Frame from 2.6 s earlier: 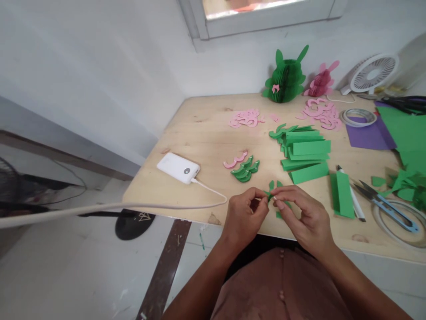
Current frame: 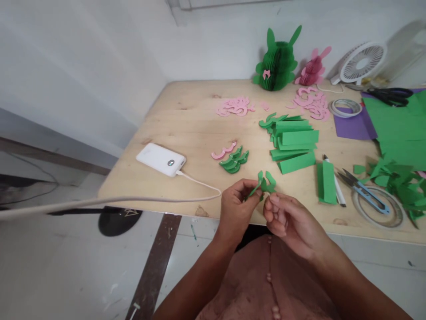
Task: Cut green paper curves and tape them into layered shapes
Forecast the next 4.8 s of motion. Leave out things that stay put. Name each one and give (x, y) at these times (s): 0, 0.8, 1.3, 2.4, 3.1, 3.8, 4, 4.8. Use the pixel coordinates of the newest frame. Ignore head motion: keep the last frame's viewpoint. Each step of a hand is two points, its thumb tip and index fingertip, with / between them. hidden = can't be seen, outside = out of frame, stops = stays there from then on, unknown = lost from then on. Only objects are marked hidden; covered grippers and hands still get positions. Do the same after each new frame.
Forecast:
right hand: (269, 197)/(268, 211) (268, 198)/(269, 212) (269, 197)/(271, 213) (271, 196)/(274, 210) (271, 194)/(274, 209) (271, 194)/(274, 209) (272, 195)/(275, 209) (281, 195)/(279, 201)

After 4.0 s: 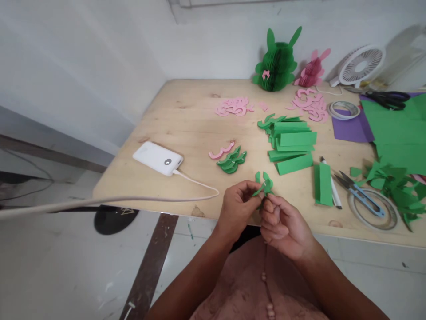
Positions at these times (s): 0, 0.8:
right hand: (269, 196)/(271, 211) (278, 196)/(276, 203)

